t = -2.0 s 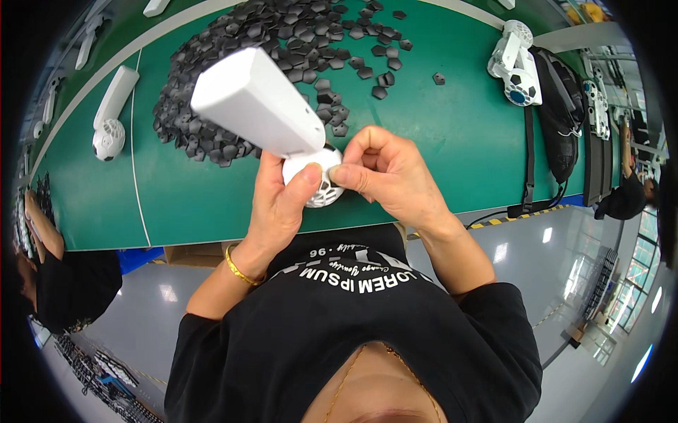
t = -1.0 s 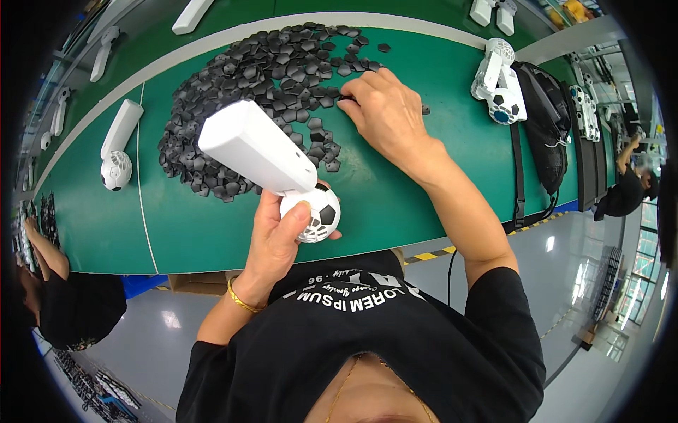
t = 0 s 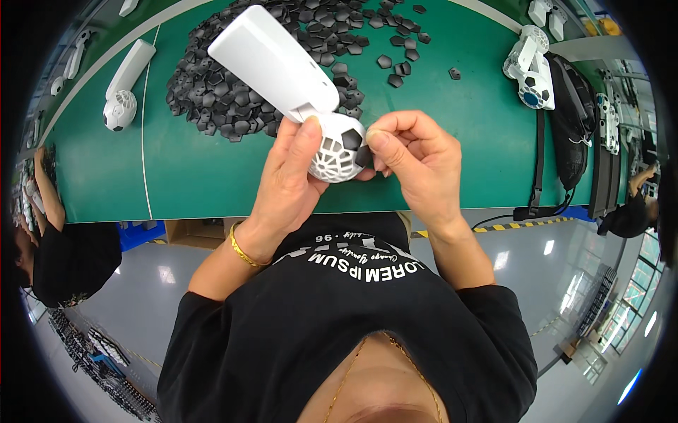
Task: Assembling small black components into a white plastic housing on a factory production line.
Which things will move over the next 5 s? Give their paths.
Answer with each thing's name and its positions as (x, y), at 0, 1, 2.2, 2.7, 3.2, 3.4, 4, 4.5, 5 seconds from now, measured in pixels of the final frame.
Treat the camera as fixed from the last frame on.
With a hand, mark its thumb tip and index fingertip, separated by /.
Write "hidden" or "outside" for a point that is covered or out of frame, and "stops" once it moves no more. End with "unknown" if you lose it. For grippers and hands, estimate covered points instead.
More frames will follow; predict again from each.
white handheld fan with ball-shaped head: (295, 93) (236, 107) (273, 100) (289, 102) (367, 192) (345, 168) (333, 160) stops
black pentagon piece: (351, 139) (284, 91) (330, 123) (328, 125) (355, 179) hidden hidden hidden hidden
black pentagon piece: (363, 157) (354, 169) hidden (354, 164) (386, 201) (348, 131) (340, 105) (345, 105) (344, 115)
black pentagon piece: (454, 74) (454, 74) (454, 74) (454, 74) (454, 74) (447, 80) (416, 103) (380, 132) (375, 138)
left hand: (308, 119)/(331, 104) (230, 102)/(269, 78) (285, 111)/(311, 96) (282, 120)/(328, 109) (358, 198)/(397, 122) (359, 189)/(363, 95) (358, 170)/(347, 87) (362, 170)/(351, 91) (361, 173)/(351, 97)
right hand: (368, 138)/(367, 132) (371, 166)/(372, 155) (354, 149)/(354, 106) (340, 187)/(320, 103) (381, 226)/(354, 165) (444, 94)/(442, 80) (428, 93)/(427, 89) (383, 126)/(378, 116) (373, 128)/(384, 117)

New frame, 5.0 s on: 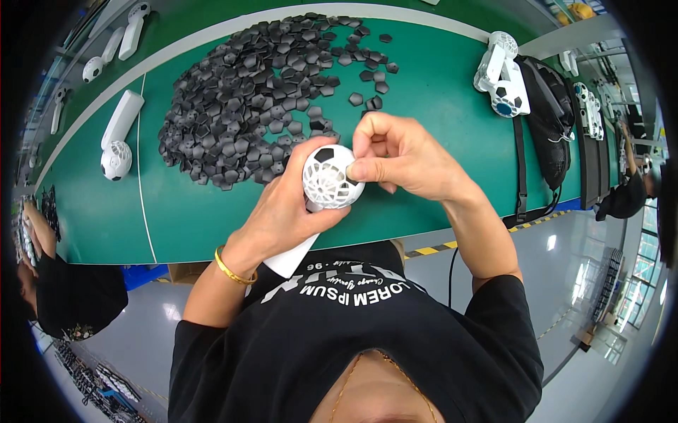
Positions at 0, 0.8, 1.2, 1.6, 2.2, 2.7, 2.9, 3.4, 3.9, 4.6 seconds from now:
white handheld fan with ball-shaped head: (318, 203) (310, 192) (308, 187) (308, 181) (282, 95) outside outside outside outside hidden
white handheld fan with ball-shaped head: outside outside outside outside outside outside hidden (293, 72) (315, 183) (318, 176)
black pentagon piece: (324, 154) (294, 131) hidden hidden hidden hidden hidden hidden hidden hidden
black pentagon piece: (353, 176) (323, 139) (309, 123) (310, 115) (290, 29) hidden hidden hidden hidden hidden
black pentagon piece: hidden hidden (326, 153) (322, 148) (299, 71) hidden hidden hidden hidden hidden
black pentagon piece: hidden hidden hidden hidden hidden hidden hidden (395, 50) (396, 70) (352, 126)
left hand: (346, 207)/(329, 137) (340, 186)/(308, 127) (337, 167)/(294, 125) (334, 166)/(290, 125) (320, 79)/(281, 33) outside outside (302, 17)/(283, 6) (328, 148)/(330, 127) (322, 129)/(328, 117)
right hand: (350, 167)/(360, 154) (364, 92)/(364, 84) (335, 146)/(341, 146) (325, 150)/(338, 139) (347, 37)/(349, 32) outside outside (315, 120)/(326, 61) (404, 74)/(404, 62) (364, 121)/(358, 121)

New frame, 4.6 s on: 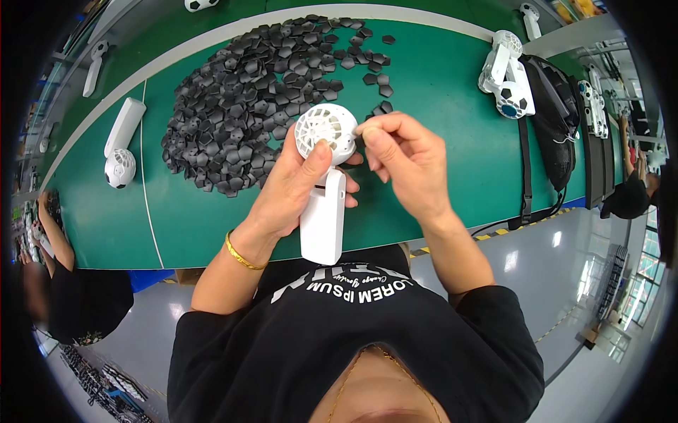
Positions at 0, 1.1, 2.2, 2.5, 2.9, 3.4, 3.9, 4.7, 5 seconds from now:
white handheld fan with ball-shaped head: (323, 182) (327, 185) (334, 197) (345, 198) (344, 214) (337, 211) (337, 212) (325, 212) (333, 218)
black pentagon piece: (356, 134) (348, 160) (357, 168) (370, 182) hidden hidden hidden hidden hidden
black pentagon piece: hidden hidden (361, 138) (369, 146) (371, 171) (364, 166) (366, 178) (369, 169) hidden
black pentagon piece: hidden hidden hidden hidden hidden hidden hidden (369, 124) (363, 161)
left hand: (326, 139)/(332, 124) (335, 162)/(320, 125) (353, 177)/(332, 132) (367, 198)/(344, 134) (365, 223)/(340, 152) (358, 219)/(336, 152) (358, 223)/(338, 155) (357, 212)/(334, 155) (363, 221)/(345, 158)
right hand: (368, 129)/(362, 129) (395, 96)/(397, 93) (369, 127)/(368, 137) (372, 135)/(381, 145) (371, 164)/(387, 174) (363, 165)/(375, 171) (361, 116)/(368, 120) (372, 113)/(379, 114) (356, 150)/(360, 150)

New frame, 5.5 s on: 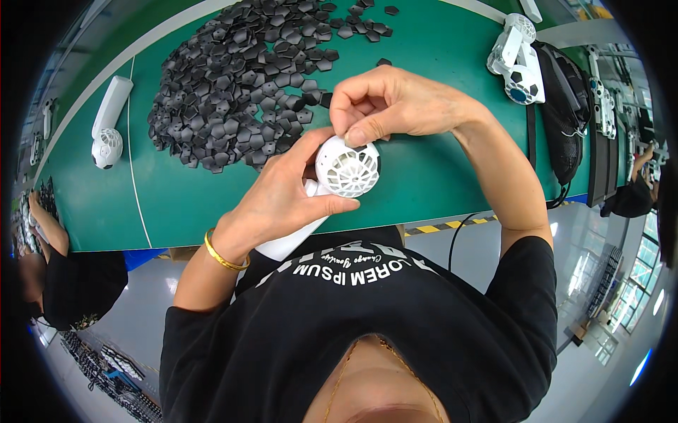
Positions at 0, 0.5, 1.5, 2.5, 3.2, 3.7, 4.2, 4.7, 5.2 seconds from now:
white handheld fan with ball-shaped head: (321, 197) (319, 200) (325, 184) (307, 174) outside outside stops
white handheld fan with ball-shaped head: hidden hidden hidden outside outside outside (311, 203) (297, 182) (293, 175)
left hand: (351, 206)/(341, 137) (352, 213)/(337, 145) (327, 192)/(317, 151) (315, 195)/(316, 143) outside unknown
right hand: (345, 147)/(348, 138) (349, 151)/(357, 142) (347, 145)/(363, 138) (339, 151)/(343, 130) (515, 9)/(530, 4) (501, 0)/outside (392, 74)/(377, 40) (359, 13)/(361, 6) (359, 17)/(359, 16)

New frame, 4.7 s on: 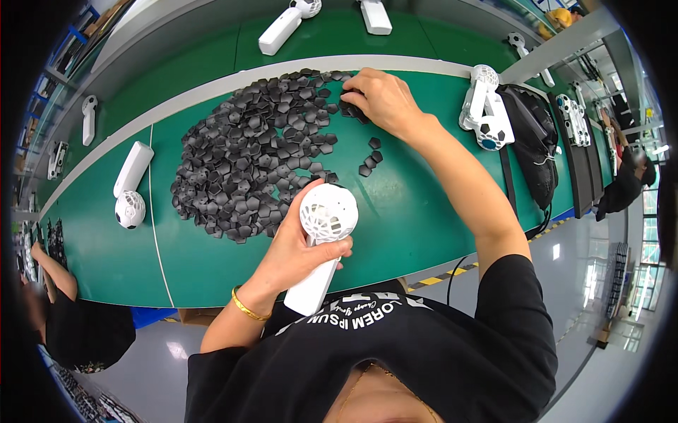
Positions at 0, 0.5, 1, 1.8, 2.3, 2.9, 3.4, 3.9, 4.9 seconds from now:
white handheld fan with ball-shaped head: (320, 245) (317, 240) (317, 243) (322, 238) (321, 243) (323, 249) (332, 254) (329, 250) (324, 254)
black pentagon piece: hidden hidden (341, 204) (329, 207) (333, 216) (349, 221) hidden hidden hidden
black pentagon piece: hidden hidden (372, 91) (372, 91) (375, 88) (345, 200) (361, 215) stops
left hand: (348, 245)/(323, 183) (347, 227)/(316, 174) (339, 216)/(321, 187) (338, 220)/(318, 194) (339, 228)/(319, 195) (349, 235)/(330, 192) (351, 248)/(337, 194) (347, 252)/(337, 190) (343, 242)/(330, 190)
right hand: (350, 92)/(351, 85) (350, 96)/(350, 95) (349, 188)/(346, 185) (332, 196)/(341, 187) (379, 85)/(388, 83) (347, 187)/(348, 184) (356, 211)/(363, 202) (350, 98)/(349, 91) (350, 156)/(348, 160)

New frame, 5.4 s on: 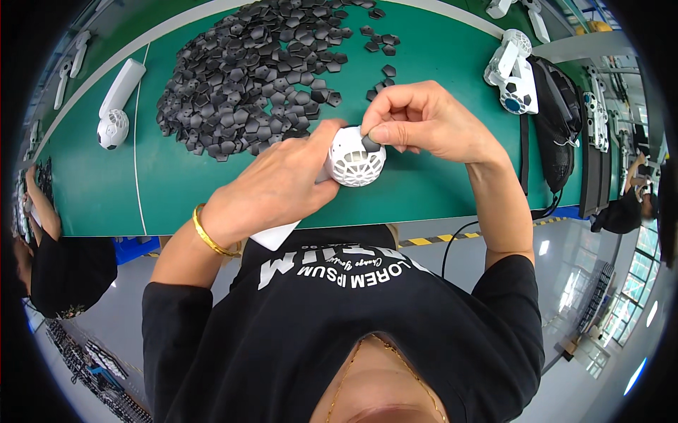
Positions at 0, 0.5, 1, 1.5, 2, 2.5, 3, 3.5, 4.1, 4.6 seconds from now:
white handheld fan with ball-shaped head: (323, 185) (323, 187) (325, 188) (324, 190) (324, 187) (325, 186) (317, 187) (325, 186) (328, 178) (299, 55)
black pentagon piece: (371, 143) (373, 148) (374, 151) (375, 156) (373, 154) (370, 154) (365, 150) hidden hidden hidden
left hand: (335, 176)/(340, 135) (329, 176)/(343, 130) (327, 176)/(342, 129) (327, 176)/(341, 129) (330, 175)/(343, 127) (329, 174)/(339, 127) (320, 177)/(331, 127) (315, 165)/(319, 148) (315, 163)/(313, 149) (310, 60)/(305, 33)
right hand: (371, 135)/(369, 134) (373, 142)/(374, 140) (372, 141)/(379, 141) (374, 147)/(382, 150) (369, 152)/(378, 142) (347, 126)/(354, 112) (348, 100)/(348, 91) (349, 144)/(354, 139) (346, 161)/(350, 140) outside

